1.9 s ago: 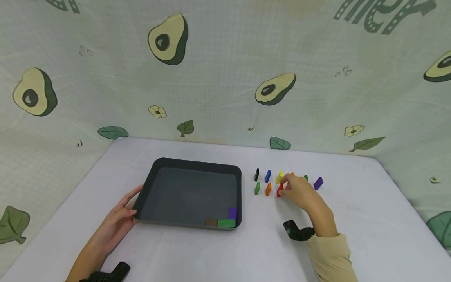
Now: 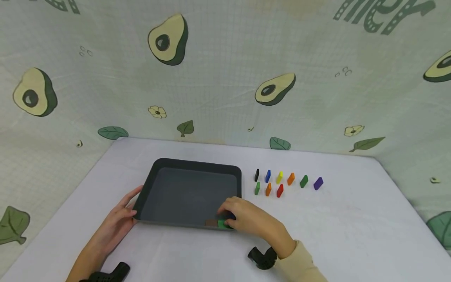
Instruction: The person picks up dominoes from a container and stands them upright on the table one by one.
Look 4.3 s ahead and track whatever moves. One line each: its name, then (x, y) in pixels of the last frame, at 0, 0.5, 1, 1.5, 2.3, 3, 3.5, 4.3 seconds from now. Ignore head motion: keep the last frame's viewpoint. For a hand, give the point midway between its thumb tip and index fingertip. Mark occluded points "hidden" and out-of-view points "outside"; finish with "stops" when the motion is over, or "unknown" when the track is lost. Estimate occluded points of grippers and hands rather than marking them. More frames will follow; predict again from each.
green domino: (223, 224) (223, 223) (223, 223) (223, 222) (226, 211) (242, 203) (261, 185) (289, 178)
right hand: (223, 222) (222, 227) (223, 228) (221, 227) (228, 214) (244, 203) (266, 187) (296, 180)

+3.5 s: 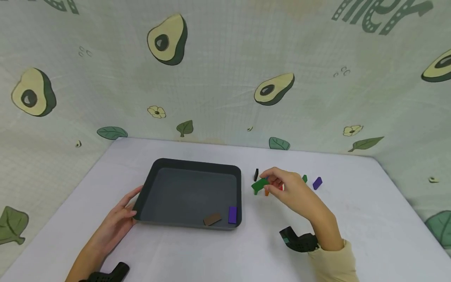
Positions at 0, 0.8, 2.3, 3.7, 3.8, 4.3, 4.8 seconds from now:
green domino: (260, 185) (288, 178) (293, 191) stops
right hand: (265, 187) (295, 180) (298, 193) (296, 190) (296, 188) (284, 184) (263, 191)

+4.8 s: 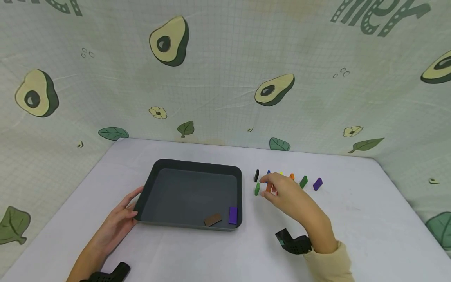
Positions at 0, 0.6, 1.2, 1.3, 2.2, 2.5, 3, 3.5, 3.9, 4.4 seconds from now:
right hand: (264, 191) (241, 204) (233, 207) (232, 207) (228, 212) (228, 216) (228, 217) (229, 215) (229, 214) (225, 213)

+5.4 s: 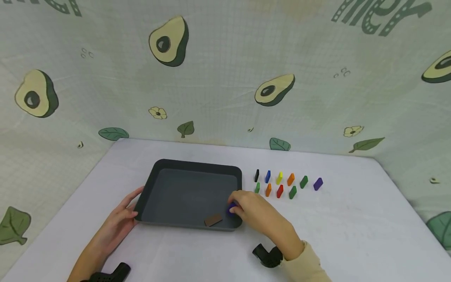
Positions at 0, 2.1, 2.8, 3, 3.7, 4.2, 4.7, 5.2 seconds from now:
purple domino: (232, 208) (297, 178) (307, 184) (308, 185) (308, 192) (307, 195) stops
right hand: (231, 212) (305, 181) (314, 185) (315, 187) (315, 193) (313, 196) (312, 196) (308, 192)

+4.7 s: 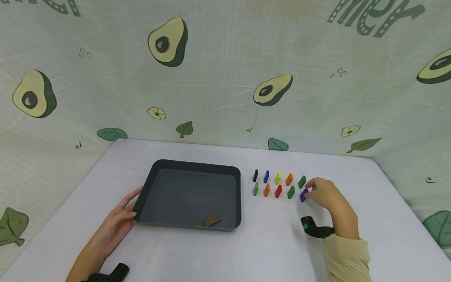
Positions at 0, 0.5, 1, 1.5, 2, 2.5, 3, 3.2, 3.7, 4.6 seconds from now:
right hand: (310, 195) (306, 191) (284, 186) (263, 191) (248, 197) (241, 202) (236, 206) (236, 206) (233, 208) (228, 213)

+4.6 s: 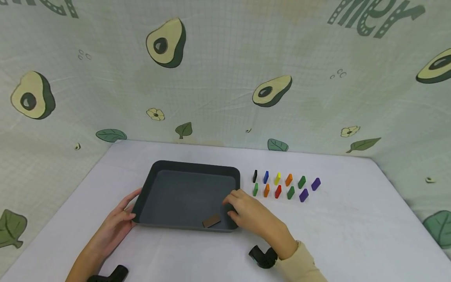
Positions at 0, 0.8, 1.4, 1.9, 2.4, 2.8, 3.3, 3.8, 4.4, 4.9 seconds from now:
brown domino: (211, 221) (211, 221) (211, 221) (211, 221) (212, 220) (214, 221) (215, 219) (220, 208) (236, 197) (252, 191)
right hand: (227, 214) (220, 221) (215, 222) (215, 222) (218, 222) (219, 222) (220, 221) (226, 211) (243, 199) (259, 192)

